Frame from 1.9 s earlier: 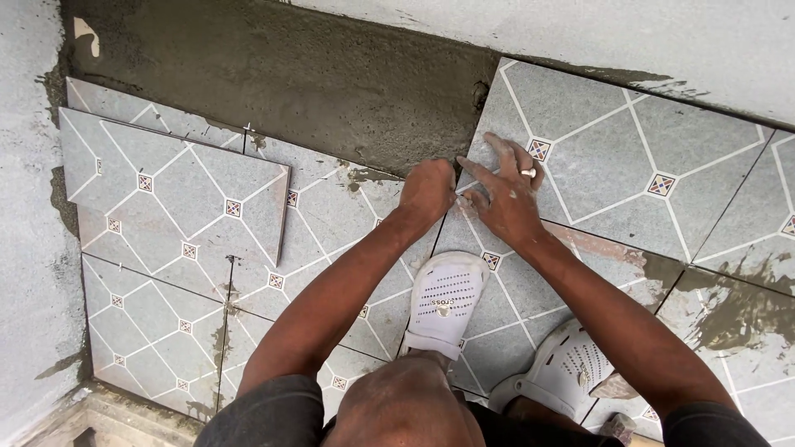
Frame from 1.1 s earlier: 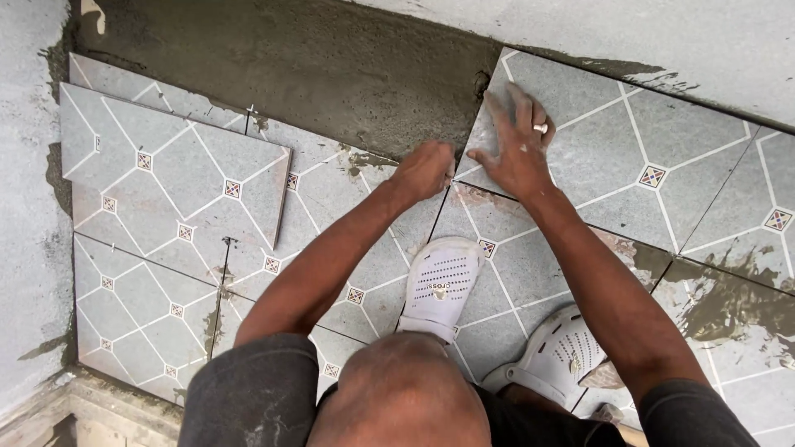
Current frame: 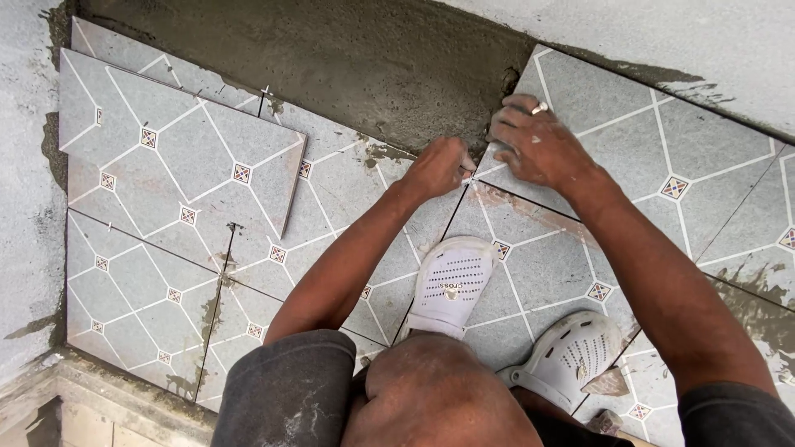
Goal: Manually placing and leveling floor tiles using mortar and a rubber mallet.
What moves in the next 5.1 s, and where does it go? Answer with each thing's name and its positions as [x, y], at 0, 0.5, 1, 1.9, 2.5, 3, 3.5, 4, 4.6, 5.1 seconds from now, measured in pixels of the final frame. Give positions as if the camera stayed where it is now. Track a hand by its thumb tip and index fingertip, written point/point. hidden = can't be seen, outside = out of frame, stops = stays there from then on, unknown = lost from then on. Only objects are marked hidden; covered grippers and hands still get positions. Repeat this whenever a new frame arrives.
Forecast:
trowel with blue handle: hidden hidden outside outside [726, 65] [672, 64] [678, 59] [662, 56] [740, 136] outside
left hand: [458, 169]/[463, 168] [467, 174]/[470, 170] [457, 153]/[481, 135] [477, 189]/[474, 156] [490, 167]/[489, 158] [495, 169]/[491, 163] [480, 163]/[485, 156] [475, 169]/[481, 165] [484, 169]/[494, 159] [456, 103]/[477, 93]
right hand: [498, 160]/[496, 136] [540, 209]/[550, 196] [620, 441]/outside outside [724, 135]/[734, 94] [654, 139]/[666, 111] [674, 128]/[688, 110] [648, 126]/[666, 100] [744, 234]/[774, 235] outside

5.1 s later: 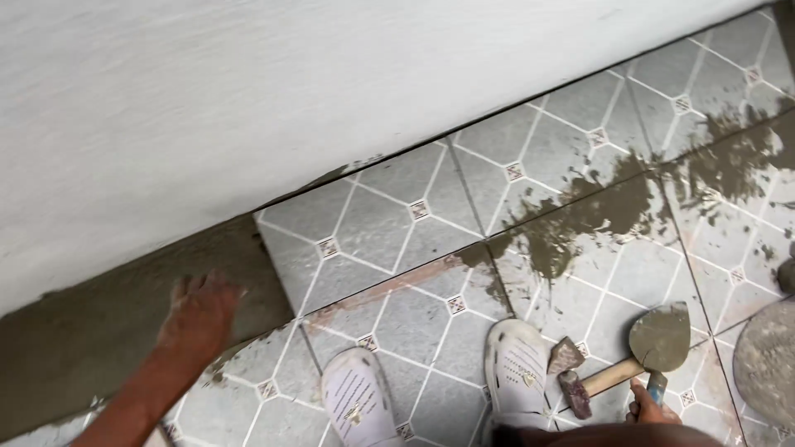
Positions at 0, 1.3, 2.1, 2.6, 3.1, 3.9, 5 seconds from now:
trowel with blue handle: [658, 358] [642, 299] stops
mallet with wooden handle: [602, 381] [643, 363] outside [753, 123] [717, 42] [746, 83] [588, 78]
left hand: [224, 311]/[238, 286] [517, 317]/[499, 314] [604, 220]/[605, 225] [541, 188]/[575, 160] [544, 181]/[573, 159] [553, 247]/[537, 217] [520, 240]/[484, 216]
right hand: [629, 382]/[631, 399] [587, 389]/[595, 379] [703, 324]/[709, 322] unknown

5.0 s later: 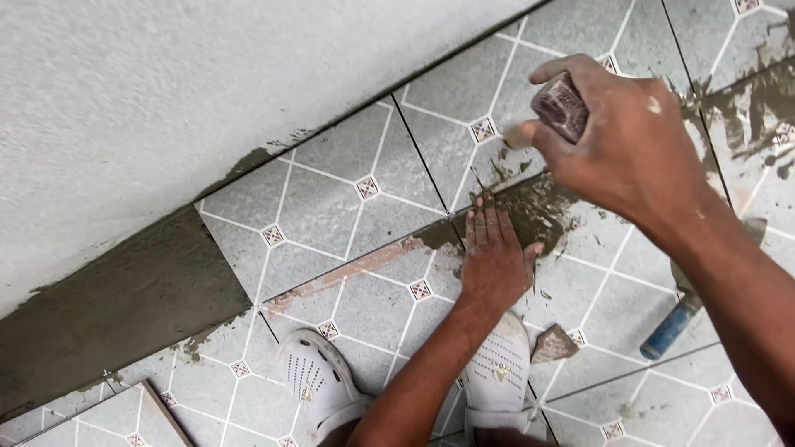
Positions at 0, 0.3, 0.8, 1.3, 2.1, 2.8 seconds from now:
mallet with wooden handle: [547, 120] [521, 153] [496, 158] [592, 139] [631, 162] [638, 177]
left hand: [539, 243]/[495, 207] [541, 241]/[500, 203] [523, 245]/[500, 205] [494, 230]/[452, 194] [509, 213]/[466, 170] [469, 162]/[440, 101]
right hand: [520, 134]/[544, 87] [498, 163]/[517, 120] [474, 170]/[482, 132] [592, 135]/[620, 91] [637, 157]/[675, 125] [634, 166]/[660, 164]

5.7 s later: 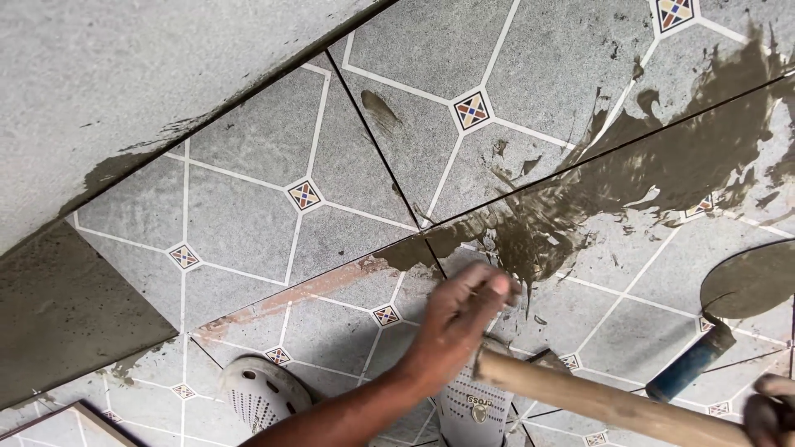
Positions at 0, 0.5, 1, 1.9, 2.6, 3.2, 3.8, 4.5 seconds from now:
mallet with wooden handle: hidden hidden [579, 434] hidden [529, 349] stops
left hand: [505, 288]/[513, 303] outside/[617, 438] [506, 391]/[512, 372] [413, 310]/[406, 275] [389, 319]/[379, 284] [383, 312]/[372, 286] [423, 268]/[405, 237] [433, 254]/[418, 228]

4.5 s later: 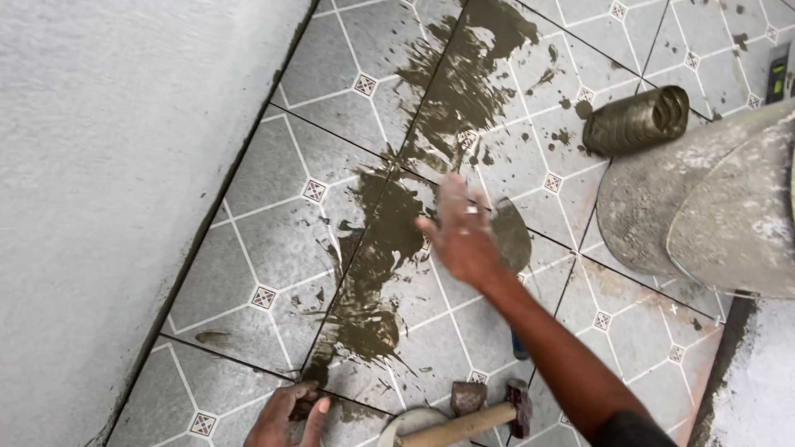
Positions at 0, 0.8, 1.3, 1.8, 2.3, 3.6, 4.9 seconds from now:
mallet with wooden handle: [472, 423] [472, 423] [472, 423] [472, 423] [500, 388] [483, 73] [464, 85]
right hand: [413, 218]/[441, 176] [607, 251]/[640, 227] [697, 276]/[742, 258] [679, 323]/[709, 300] [533, 396]/[522, 363] [493, 20]/[487, 29] [465, 59]/[474, 44]

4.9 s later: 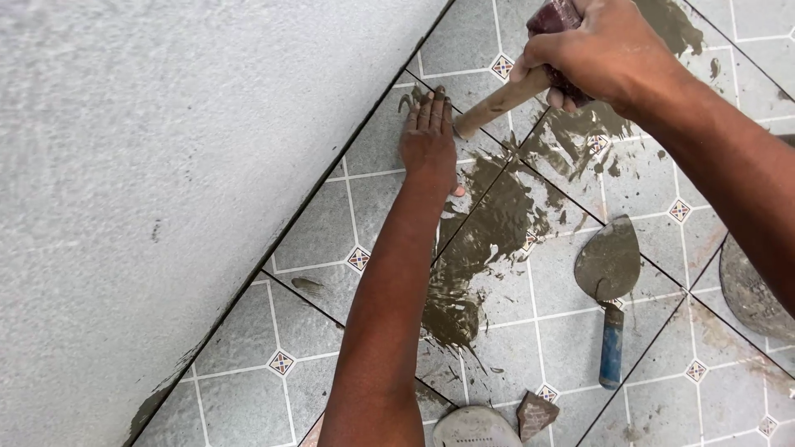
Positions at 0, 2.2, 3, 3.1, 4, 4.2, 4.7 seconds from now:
mallet with wooden handle: [522, 87] [597, 338] outside outside outside outside outside
left hand: [458, 199]/[444, 97] [277, 438]/[219, 397] outside outside outside/[179, 437] outside outside
right hand: [528, 63]/[540, 52] [647, 362]/[645, 343] outside unknown

